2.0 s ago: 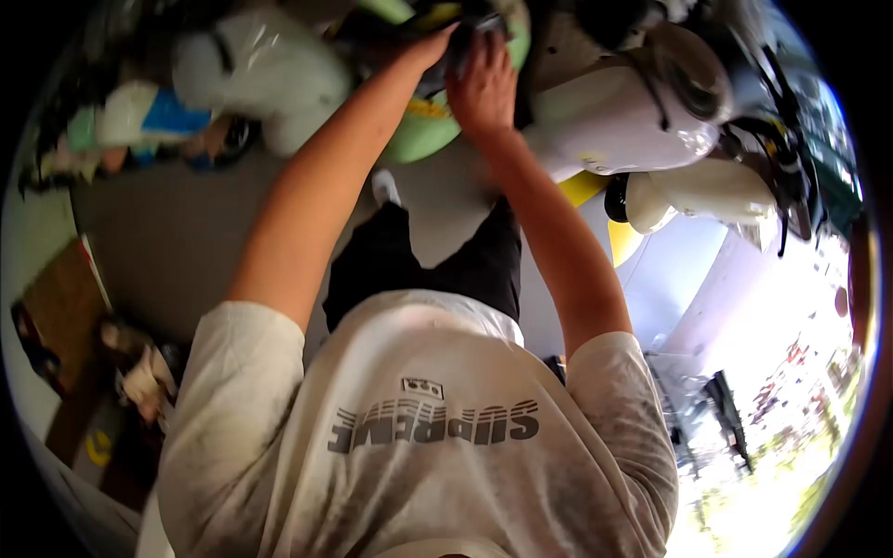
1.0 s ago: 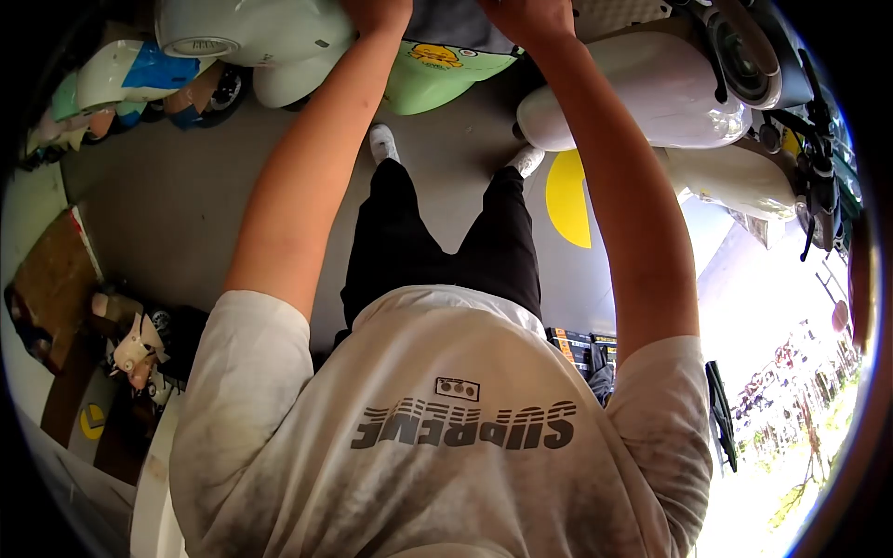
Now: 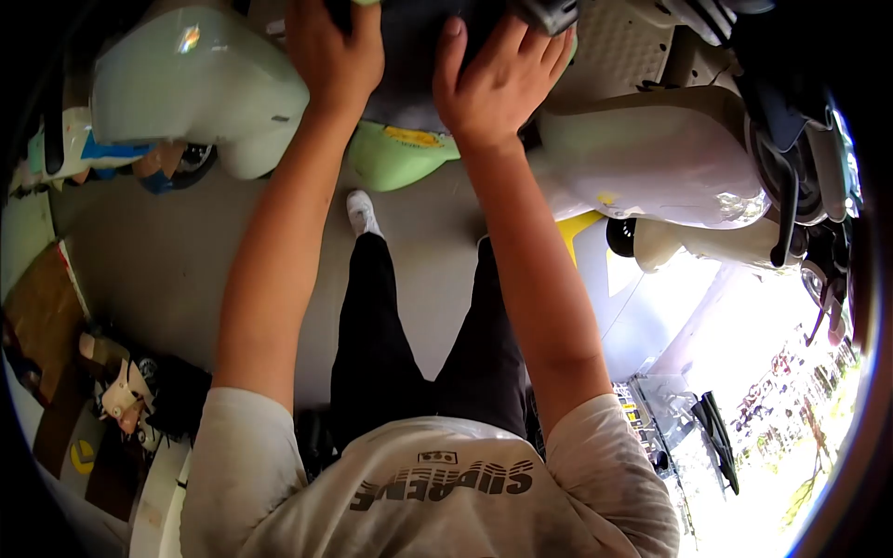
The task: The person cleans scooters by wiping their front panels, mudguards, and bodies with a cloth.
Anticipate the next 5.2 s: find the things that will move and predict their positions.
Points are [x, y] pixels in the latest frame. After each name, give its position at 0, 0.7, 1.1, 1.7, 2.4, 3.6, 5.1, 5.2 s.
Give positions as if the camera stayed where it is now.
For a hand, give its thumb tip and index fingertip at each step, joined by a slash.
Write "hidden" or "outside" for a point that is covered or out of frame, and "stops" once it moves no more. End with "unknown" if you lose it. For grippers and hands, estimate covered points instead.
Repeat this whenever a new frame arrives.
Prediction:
grey and yellow cleaning cloth: [412, 67] [450, 61] [459, 104] [451, 116] [408, 65] [455, 60] [434, 149] [434, 148]
left hand: [360, 3]/outside [416, 62]/[324, 36] [448, 106]/[362, 84] [420, 100]/[339, 80] [300, 39]/[305, 15] [388, 9]/outside [415, 139]/[356, 120] [414, 140]/[356, 121]
right hand: [445, 30]/outside [477, 63]/[540, 13] [491, 108]/[559, 78] [482, 112]/[559, 85] [390, 58]/outside [510, 39]/outside [459, 152]/[500, 136] [459, 152]/[502, 136]

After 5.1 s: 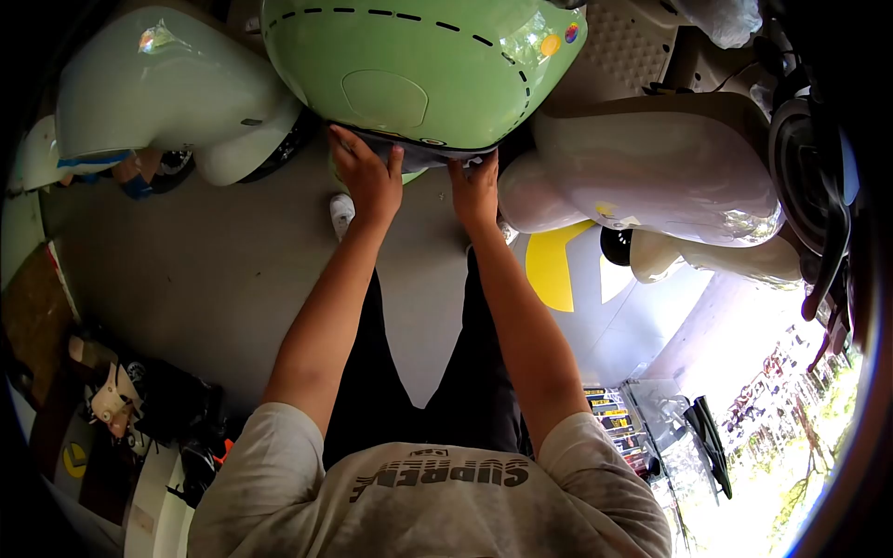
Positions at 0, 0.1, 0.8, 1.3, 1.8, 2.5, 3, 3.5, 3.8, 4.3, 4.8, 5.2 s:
grey and yellow cleaning cloth: [421, 156] [422, 156] [394, 126] [389, 139] [403, 167] [416, 163] [419, 155] [373, 123] [376, 129] [444, 153] [384, 166] [374, 177]
left hand: [401, 146]/[335, 124] [400, 146]/[335, 125] [360, 113]/[278, 85] [363, 112]/[274, 79] [349, 103]/[277, 82] [382, 132]/[327, 123] [395, 139]/[337, 133] [313, 90]/[271, 59] [323, 94]/[278, 76] [440, 160]/[435, 151] [362, 156]/[347, 142] [346, 185]/[346, 146]
right hand: [449, 160]/[495, 142] [449, 160]/[496, 142] [439, 127]/[534, 122] [440, 131]/[534, 128] [451, 136]/[529, 141] [458, 147]/[512, 165] [454, 165]/[500, 163] [411, 169]/[409, 158] [409, 165]/[411, 155] [479, 163]/[499, 162] [411, 192]/[420, 191] [391, 197]/[406, 189]

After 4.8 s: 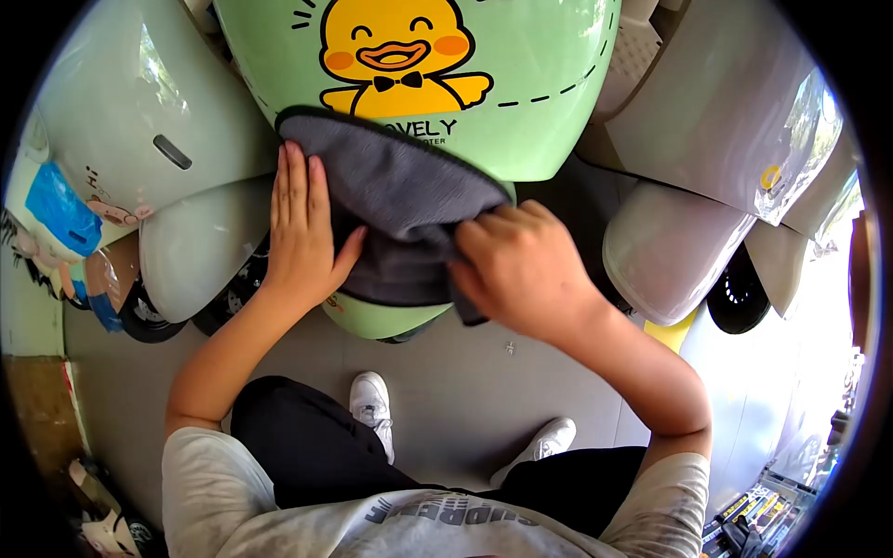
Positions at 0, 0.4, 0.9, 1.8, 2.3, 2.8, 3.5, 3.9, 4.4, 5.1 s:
grey and yellow cleaning cloth: [395, 212] [385, 266] [419, 251] [420, 251] [366, 268] [491, 269] [666, 280] [666, 263] [671, 263] [647, 253]
left hand: [357, 226]/[312, 157] [337, 299]/[327, 212] [419, 290]/[372, 191] [377, 290]/[344, 199] [309, 219]/[302, 196] [432, 298]/[432, 257] [643, 270]/[657, 231] [649, 265]/[643, 205] [653, 254]/[648, 197] [612, 250]/[601, 231]
right hand: [463, 264]/[483, 253] [424, 295]/[452, 278] [477, 241]/[500, 230] [451, 264]/[500, 201] [399, 297]/[400, 235] [528, 328]/[544, 272] [685, 309]/[718, 286] [678, 270]/[728, 255] [704, 204]/[756, 225] [641, 236]/[679, 203]

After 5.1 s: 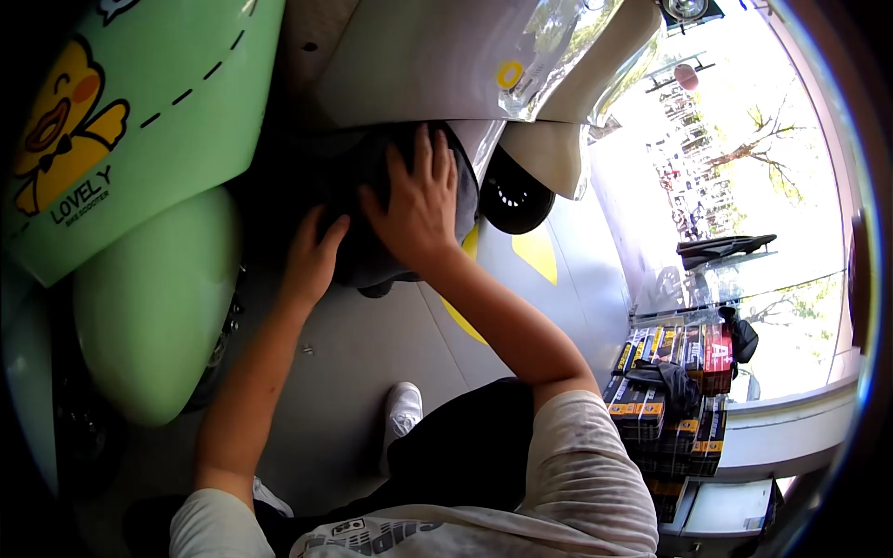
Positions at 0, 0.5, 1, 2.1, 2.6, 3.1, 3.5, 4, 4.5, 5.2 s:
grey and yellow cleaning cloth: [384, 202] [367, 193] [379, 150] outside [422, 66] [441, 102] [482, 9] outside [475, 88] [495, 96]
left hand: [343, 215]/[330, 201] [329, 212]/[323, 205] [358, 181]/[325, 151] [387, 271]/[361, 207] [383, 273]/[368, 209] [379, 272]/[366, 209] [392, 271]/[370, 208] [385, 273]/[366, 211] [382, 250]/[374, 189] [448, 161]/[479, 97]
right hand: [370, 188]/[404, 138] [363, 192]/[389, 137] [356, 113]/[368, 59] unknown

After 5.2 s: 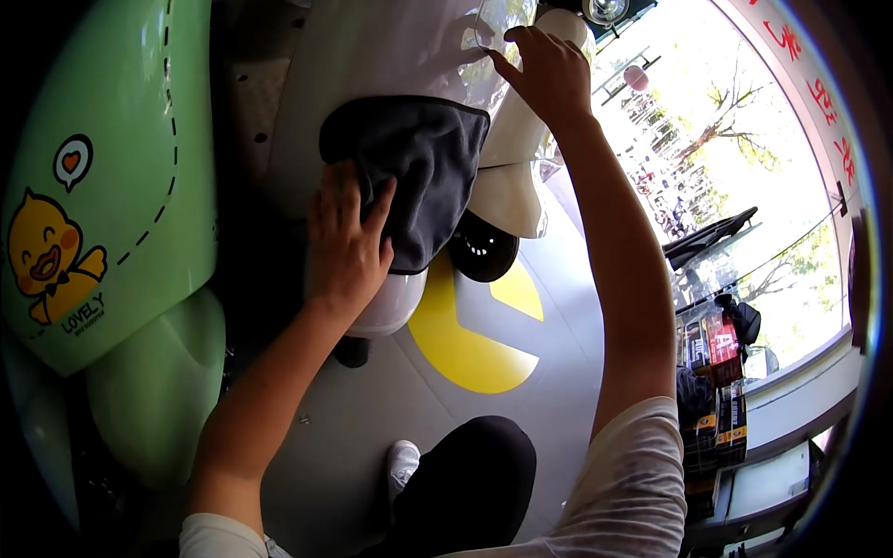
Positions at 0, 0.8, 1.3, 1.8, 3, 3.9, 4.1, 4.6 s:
grey and yellow cleaning cloth: [412, 170] [411, 170] [411, 172] [410, 172] [407, 165] [467, 36] [504, 61] [506, 103]
left hand: [384, 239]/[394, 177] [382, 239]/[393, 178] [380, 239]/[394, 177] [380, 239]/[393, 178] [372, 192]/[377, 154] [381, 55]/[308, 11] [392, 73]/[303, 18] [392, 72]/[315, 10]
right hand: [493, 53]/[511, 39] [502, 27]/[513, 1] [491, 54]/[507, 32] [487, 50]/[499, 22] [407, 166]/[466, 140] outside [499, 20]/[519, 11] [480, 42]/[512, 18]

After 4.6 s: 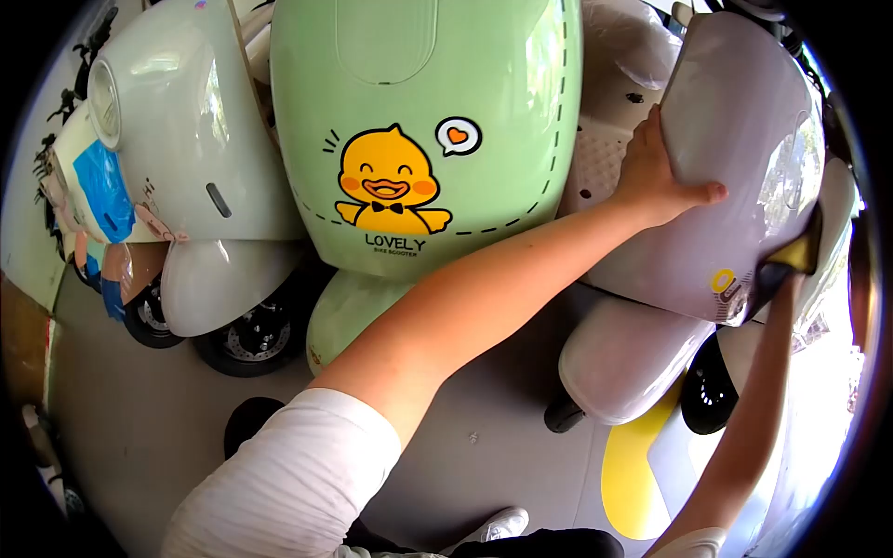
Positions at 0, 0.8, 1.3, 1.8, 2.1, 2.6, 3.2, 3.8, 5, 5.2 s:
grey and yellow cleaning cloth: [788, 262] [735, 159] [797, 239] [747, 313] [724, 296] [666, 289] [738, 341] [759, 404] [755, 377] [755, 376]
left hand: [716, 197]/[658, 103] [686, 270]/[636, 162] [682, 295]/[644, 189] [668, 294]/[648, 191] [660, 284]/[654, 193] [613, 261]/[626, 212] [648, 351]/[624, 345] [656, 385]/[682, 364] [652, 389]/[675, 365] [650, 387]/[671, 364]
right hand: [782, 189]/[805, 167] [764, 146]/[771, 111] [815, 226]/[805, 209] [767, 287]/[776, 272] [724, 295]/[764, 280] [639, 286]/[660, 244] [767, 340]/[763, 319] [775, 376]/[775, 365] [747, 364]/[784, 360] [748, 361]/[783, 362]

